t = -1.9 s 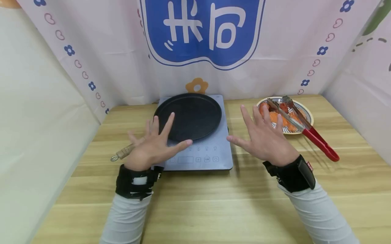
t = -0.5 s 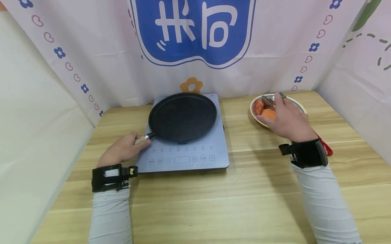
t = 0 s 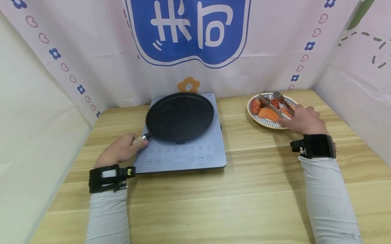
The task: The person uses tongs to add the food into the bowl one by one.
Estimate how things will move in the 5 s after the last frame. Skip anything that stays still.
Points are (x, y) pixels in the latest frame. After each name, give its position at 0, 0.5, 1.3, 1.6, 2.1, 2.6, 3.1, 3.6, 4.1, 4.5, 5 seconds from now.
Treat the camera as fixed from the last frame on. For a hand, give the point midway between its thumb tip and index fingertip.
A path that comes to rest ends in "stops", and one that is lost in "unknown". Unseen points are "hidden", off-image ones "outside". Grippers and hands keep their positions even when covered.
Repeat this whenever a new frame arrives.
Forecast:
metal tongs with red handles: (290, 116) (290, 116) (289, 116) (289, 116) (289, 115) (291, 115) (289, 112) (287, 112) (284, 114) stops

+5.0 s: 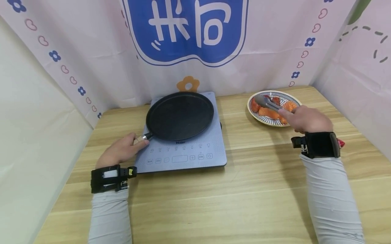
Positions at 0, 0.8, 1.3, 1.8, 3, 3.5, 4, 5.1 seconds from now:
metal tongs with red handles: (282, 111) (275, 112) (267, 114) (271, 115) (277, 115) stops
oblong red-orange meat piece: (255, 106) (255, 106) (255, 106) (255, 106) (255, 106) (255, 106) (255, 106) (265, 112)
right hand: (280, 120) (270, 115) (264, 121) (268, 121) (274, 123) stops

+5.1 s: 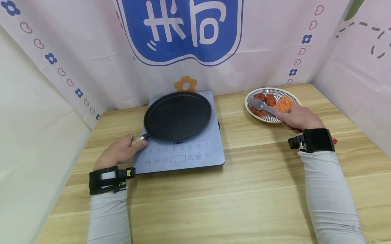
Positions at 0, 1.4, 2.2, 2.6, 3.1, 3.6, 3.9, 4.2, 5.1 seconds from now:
metal tongs with red handles: (276, 113) (276, 113) (275, 112) (274, 112) (270, 111) (266, 110) (264, 109) (260, 107) (253, 107)
oblong red-orange meat piece: (258, 110) (255, 108) (253, 106) (251, 105) (247, 105) (242, 105) (239, 105) (235, 103) (227, 103)
right hand: (273, 121) (274, 121) (273, 119) (272, 118) (269, 117) (265, 116) (261, 115) (261, 115) (252, 114)

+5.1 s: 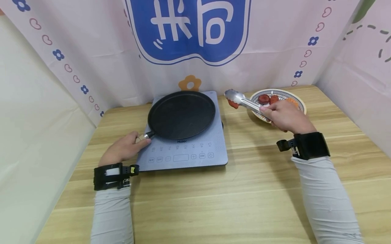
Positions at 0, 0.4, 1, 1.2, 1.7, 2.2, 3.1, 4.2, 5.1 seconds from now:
metal tongs with red handles: (258, 108) (251, 107) (244, 107) (241, 108) (234, 113) (229, 118) (225, 120) (228, 116) (238, 113)
oblong red-orange meat piece: (233, 103) (225, 102) (218, 101) (215, 102) (209, 110) (204, 114) (202, 116) stops
right hand: (257, 115) (249, 115) (242, 113) (238, 114) (232, 119) (227, 124) (224, 125) (228, 122) (237, 119)

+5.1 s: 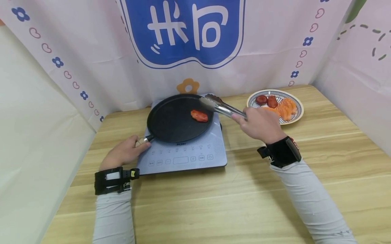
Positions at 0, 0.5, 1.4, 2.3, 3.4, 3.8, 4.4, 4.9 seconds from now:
metal tongs with red handles: (235, 114) (241, 112) (250, 108) (260, 105) (270, 105) (273, 106) (275, 108) (276, 109)
right hand: (235, 120) (238, 119) (248, 115) (257, 110) (265, 111) (267, 114) (269, 113) (270, 115)

